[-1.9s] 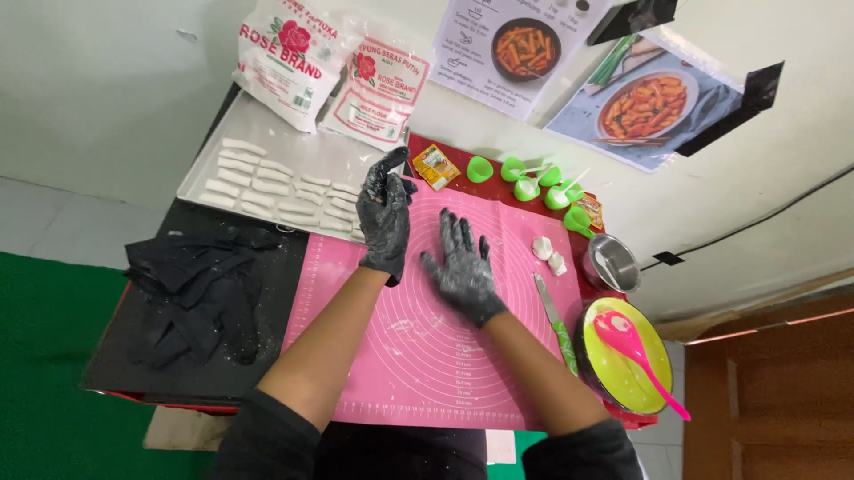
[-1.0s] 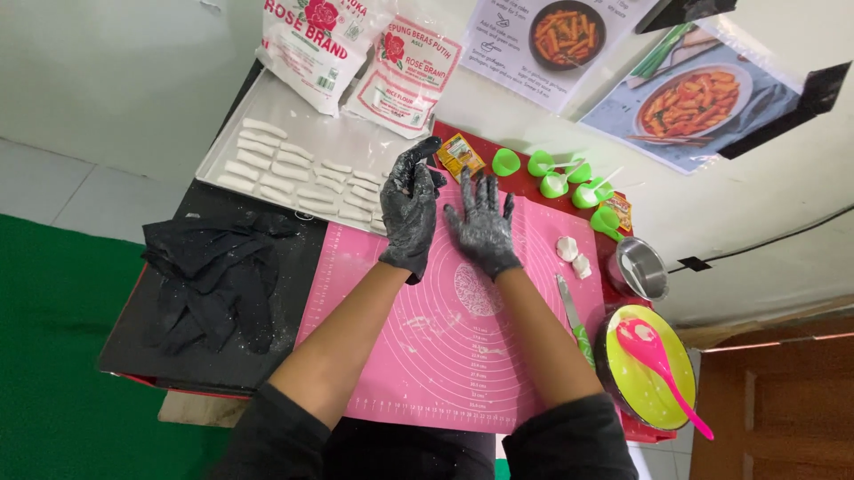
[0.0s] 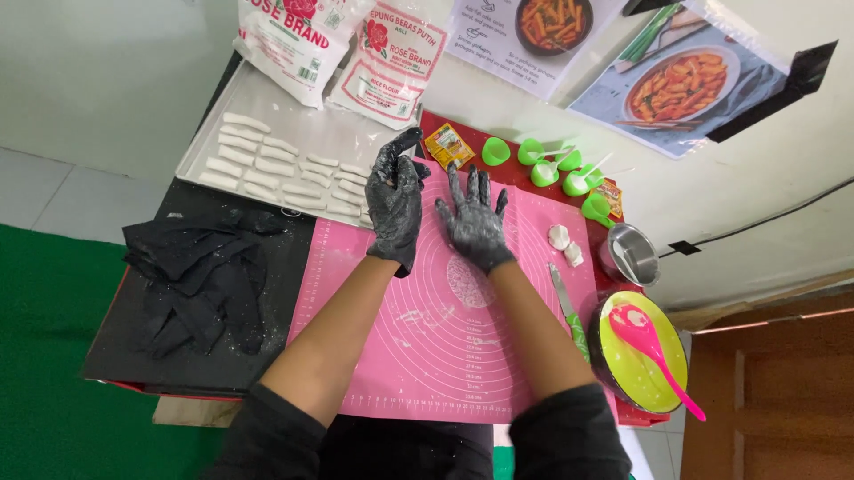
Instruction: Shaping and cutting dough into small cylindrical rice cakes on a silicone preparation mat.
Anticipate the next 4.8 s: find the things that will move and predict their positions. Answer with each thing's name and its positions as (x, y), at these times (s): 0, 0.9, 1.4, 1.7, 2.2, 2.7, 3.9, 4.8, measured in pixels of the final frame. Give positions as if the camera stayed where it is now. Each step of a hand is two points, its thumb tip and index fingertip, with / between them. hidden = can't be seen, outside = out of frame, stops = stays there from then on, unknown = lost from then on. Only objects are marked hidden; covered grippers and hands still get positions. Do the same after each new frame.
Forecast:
long rope of white dough: (470, 285) (469, 294) hidden hidden hidden (463, 261) hidden (456, 240)
right hand: (432, 203)/(449, 167) (482, 258)/(500, 211) (434, 204)/(458, 167) (427, 224)/(442, 186) (432, 236)/(438, 193) (447, 227)/(445, 189) (431, 246)/(435, 196) (438, 192)/(448, 158)

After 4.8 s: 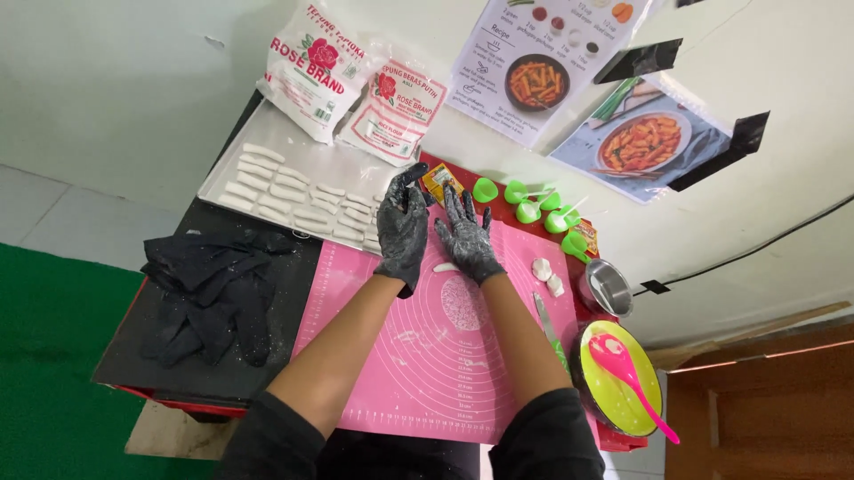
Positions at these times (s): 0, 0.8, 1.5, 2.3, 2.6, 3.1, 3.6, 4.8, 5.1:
long rope of white dough: (451, 268) (450, 282) (458, 291) (468, 302) (462, 291) (452, 274) (460, 296) (489, 308) (467, 304)
right hand: (436, 223)/(446, 193) (444, 281)/(445, 242) (429, 220)/(432, 189) (494, 275)/(504, 239) (434, 290)/(445, 242) (441, 241)/(441, 208) (459, 289)/(456, 247) (423, 296)/(415, 256) (510, 279)/(494, 252)

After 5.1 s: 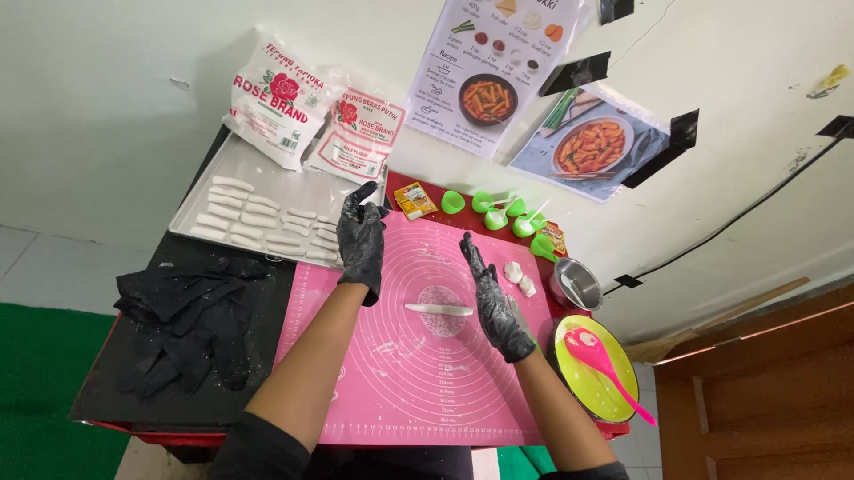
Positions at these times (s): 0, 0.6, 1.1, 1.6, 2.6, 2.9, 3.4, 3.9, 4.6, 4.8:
long rope of white dough: (439, 309) (425, 299) (414, 292) (428, 296) (461, 307) (438, 310) (427, 296) (423, 300) (458, 291) (461, 288)
right hand: (477, 282)/(460, 258) (401, 275)/(403, 238) (397, 274)/(402, 232) (404, 300)/(409, 254) (385, 302)/(385, 260) (443, 278)/(449, 235) (412, 259)/(414, 222) (421, 286)/(422, 244) (380, 267)/(378, 231) (380, 256)/(378, 222)

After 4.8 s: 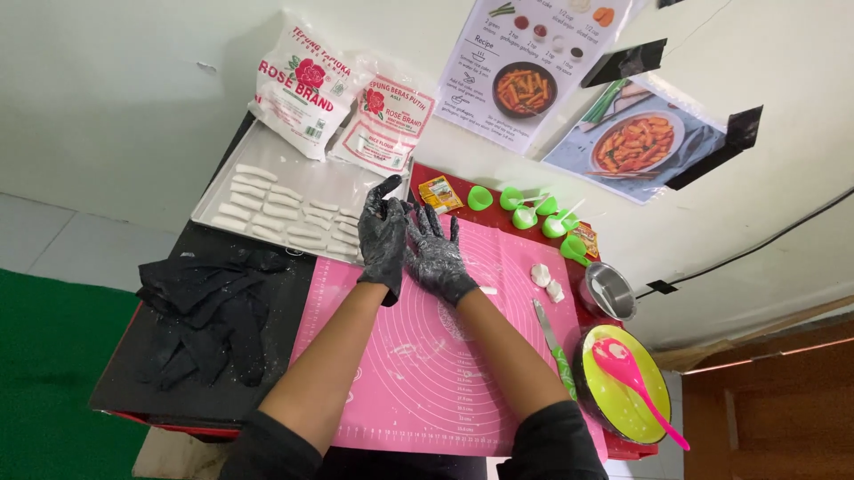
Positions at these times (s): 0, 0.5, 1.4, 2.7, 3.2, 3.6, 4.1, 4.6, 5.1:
long rope of white dough: (486, 291) (478, 294) (445, 300) (463, 296) (488, 300) (479, 298) (466, 298) stops
left hand: (398, 194)/(401, 176) (397, 194)/(404, 175) (395, 195)/(403, 177) (398, 196)/(405, 177) (397, 197)/(401, 178) (397, 199)/(402, 180) (407, 202)/(411, 183) (465, 274)/(472, 254) (459, 269)/(462, 243)
right hand: (403, 253)/(402, 218) (404, 298)/(402, 257) (444, 278)/(444, 236) (483, 275)/(483, 240) (403, 260)/(401, 228) (399, 279)/(396, 245) (522, 307)/(538, 268) (572, 399)/(584, 378) (554, 376)/(563, 345)

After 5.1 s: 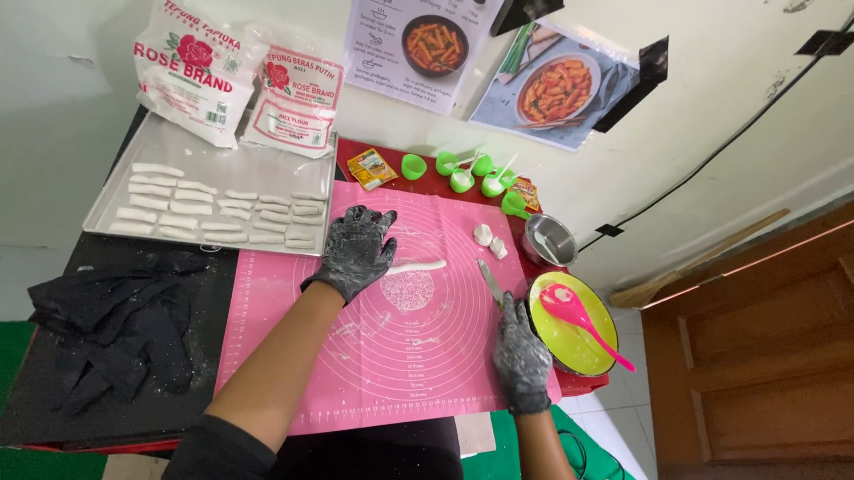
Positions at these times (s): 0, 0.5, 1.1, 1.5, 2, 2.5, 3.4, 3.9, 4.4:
knife with green handle: (503, 301) (493, 311) (459, 298) (462, 296) (473, 298) (465, 294) (449, 302) stops
left hand: (394, 240)/(393, 213) (393, 238)/(390, 204) (385, 243)/(375, 207) (386, 240)/(376, 203) (400, 243)/(384, 194) (418, 252)/(392, 189) (393, 230)/(380, 185) stops
right hand: (503, 329)/(509, 298) (492, 325)/(500, 312) (461, 308)/(464, 291) (464, 310)/(470, 292) (465, 315)/(478, 292) (466, 309)/(475, 284) (452, 324)/(456, 310) stops

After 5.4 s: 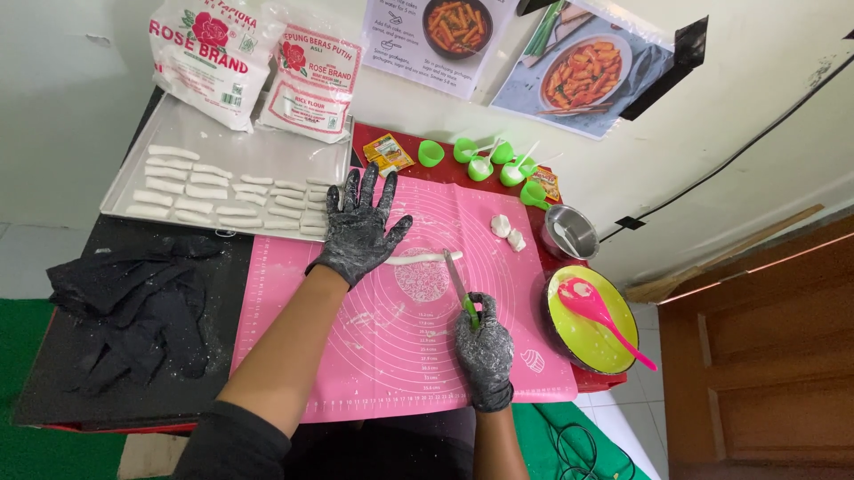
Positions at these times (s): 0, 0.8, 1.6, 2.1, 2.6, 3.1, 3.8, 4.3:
knife with green handle: (463, 296) (452, 300) (470, 294) (475, 291) (479, 287) (499, 288) (487, 293) hidden
small bit of white dough: hidden hidden (458, 252) (459, 250) (464, 248) (466, 239) (470, 219) (401, 196)
left hand: (408, 220)/(393, 174) (409, 218)/(392, 173) (409, 218)/(392, 173) (455, 258)/(447, 229) (463, 250)/(454, 245) (465, 237)/(459, 236) (474, 222)/(466, 218) (402, 206)/(400, 192)
right hand: (466, 315)/(472, 300) (451, 318)/(454, 297) (467, 316)/(474, 301) (473, 314)/(481, 299) (479, 311)/(487, 296) (492, 310)/(501, 296) (497, 258)/(488, 231) (414, 216)/(408, 193)

